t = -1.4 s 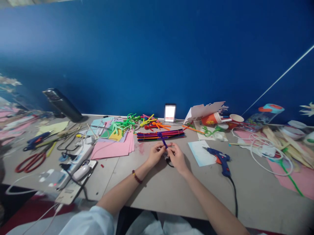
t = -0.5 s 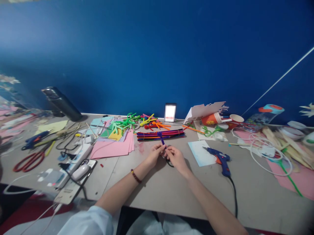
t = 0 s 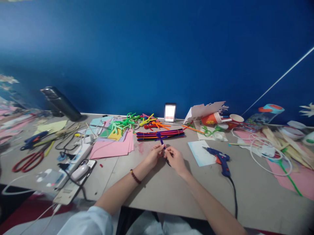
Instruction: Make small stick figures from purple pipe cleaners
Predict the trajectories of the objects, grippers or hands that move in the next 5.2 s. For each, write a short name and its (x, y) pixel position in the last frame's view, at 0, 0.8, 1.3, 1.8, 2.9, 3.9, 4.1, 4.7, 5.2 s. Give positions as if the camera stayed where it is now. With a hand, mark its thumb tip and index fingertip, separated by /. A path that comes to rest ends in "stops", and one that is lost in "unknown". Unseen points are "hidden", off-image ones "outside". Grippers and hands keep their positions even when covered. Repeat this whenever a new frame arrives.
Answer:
purple pipe cleaner stick figure: (162, 142) (165, 141) (164, 141) (163, 141) (170, 144) (164, 141) stops
left hand: (165, 145)/(165, 148) (166, 147)/(168, 147) (166, 146)/(167, 147) (165, 145)/(167, 145) (172, 150)/(172, 153) (166, 145)/(168, 147) (168, 146)/(170, 145) (167, 147)/(167, 149) (166, 147)/(167, 149)
right hand: (165, 150)/(165, 154) (165, 148)/(166, 152) (165, 150)/(165, 153) (164, 149)/(165, 154) (169, 146)/(169, 146) (165, 149)/(163, 155) (167, 149)/(165, 154) (165, 151)/(161, 154) (165, 152)/(162, 157)

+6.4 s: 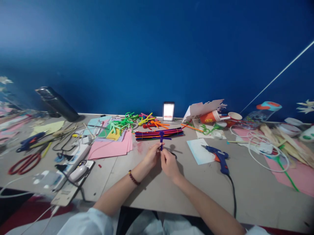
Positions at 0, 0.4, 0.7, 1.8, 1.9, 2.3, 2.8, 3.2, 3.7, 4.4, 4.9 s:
right hand: (163, 153)/(160, 157) (163, 153)/(161, 158) (163, 152)/(163, 158) (163, 154)/(159, 156) (162, 155)/(158, 157) (166, 151)/(163, 155) (166, 148)/(165, 155) (166, 148)/(167, 155) (167, 146)/(166, 151) (168, 147)/(165, 151) (168, 149)/(164, 149)

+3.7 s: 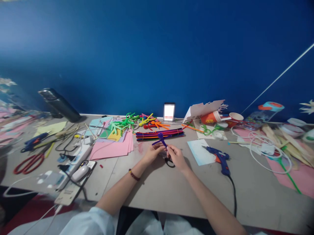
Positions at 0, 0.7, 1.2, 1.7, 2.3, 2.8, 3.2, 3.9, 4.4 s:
purple pipe cleaner stick figure: (163, 142) (165, 142) (164, 143) (168, 147) (171, 144) (173, 141) (170, 141) (174, 141) (170, 144)
left hand: (166, 147)/(166, 146) (167, 147)/(168, 147) (166, 147)/(167, 147) (168, 149)/(169, 150) (170, 148)/(171, 153) (173, 145)/(173, 148) (173, 149)/(174, 155) (176, 150)/(175, 158) (170, 147)/(173, 152)
right hand: (167, 147)/(166, 152) (169, 148)/(165, 152) (169, 150)/(165, 149) (170, 144)/(166, 145) (172, 143)/(171, 143) (173, 143)/(171, 141) (171, 144)/(168, 145) (173, 143)/(171, 145) (171, 144)/(166, 146)

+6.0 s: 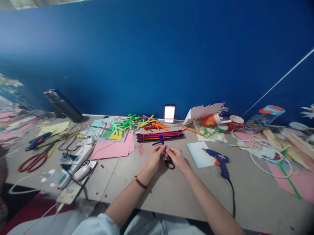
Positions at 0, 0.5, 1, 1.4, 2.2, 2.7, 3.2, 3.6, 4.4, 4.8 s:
purple pipe cleaner stick figure: (163, 144) (162, 144) (168, 144) (168, 144) (170, 143) (171, 144) (163, 143) stops
left hand: (166, 145)/(166, 147) (163, 144)/(165, 146) (168, 147)/(167, 144) (168, 148)/(167, 144) (172, 153)/(170, 144) (170, 151)/(169, 143) (170, 148)/(168, 145) (167, 147)/(168, 148) stops
right hand: (166, 149)/(167, 155) (164, 151)/(161, 154) (167, 150)/(165, 147) (167, 150)/(165, 146) (169, 147)/(167, 145) (170, 148)/(167, 145) (169, 149)/(166, 148) (169, 148)/(167, 149) (173, 144)/(169, 145) (170, 146)/(170, 145)

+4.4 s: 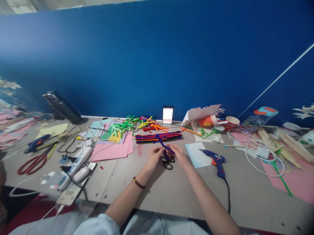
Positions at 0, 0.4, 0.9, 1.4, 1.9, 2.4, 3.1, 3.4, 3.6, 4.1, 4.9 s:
purple pipe cleaner stick figure: (162, 144) (162, 144) (164, 143) (161, 143) (161, 142) (163, 143) (151, 137) (154, 137) (156, 137) (156, 139) (154, 137)
long purple pipe cleaner: hidden hidden hidden hidden hidden hidden hidden hidden hidden (165, 132) (193, 125)
left hand: (166, 148)/(165, 150) (166, 148)/(164, 151) (166, 148)/(165, 150) (165, 147)/(162, 149) (164, 146)/(162, 146) (165, 147)/(164, 148) (153, 141)/(155, 138) (154, 142)/(155, 136) (156, 143)/(157, 138) (156, 144)/(158, 143) (154, 142)/(156, 140)
right hand: (171, 145)/(167, 146) (168, 147)/(168, 146) (173, 143)/(171, 143) (171, 145)/(169, 144) (168, 148)/(169, 149) (166, 148)/(166, 150) (168, 138)/(163, 136) (164, 136)/(160, 134) (164, 138)/(162, 137) (165, 132)/(164, 133) (194, 119)/(194, 118)

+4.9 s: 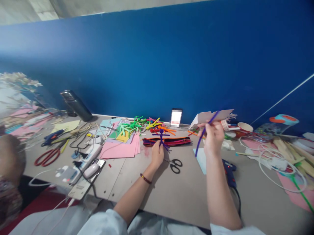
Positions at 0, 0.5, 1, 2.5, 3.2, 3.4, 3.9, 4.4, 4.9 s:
purple pipe cleaner stick figure: (161, 139) (162, 139) (160, 140) (168, 145) stops
long purple pipe cleaner: (205, 129) (178, 146) (187, 147) (186, 160) (185, 166) (186, 166) (186, 165) (186, 165) (181, 169)
left hand: (162, 144)/(164, 142) (164, 146)/(164, 140) (164, 143)/(165, 142) (166, 145)/(165, 152) (169, 147)/(168, 146) (169, 147)/(168, 146) (168, 146)/(167, 147) (167, 146)/(166, 147) (167, 145)/(164, 147)
right hand: (206, 124)/(206, 122) (181, 146)/(179, 146) (184, 146)/(180, 145) (170, 149)/(167, 147) (173, 148)/(172, 149) (174, 149)/(172, 149) (172, 150)/(170, 149) (171, 150)/(168, 148) (167, 150)/(166, 146)

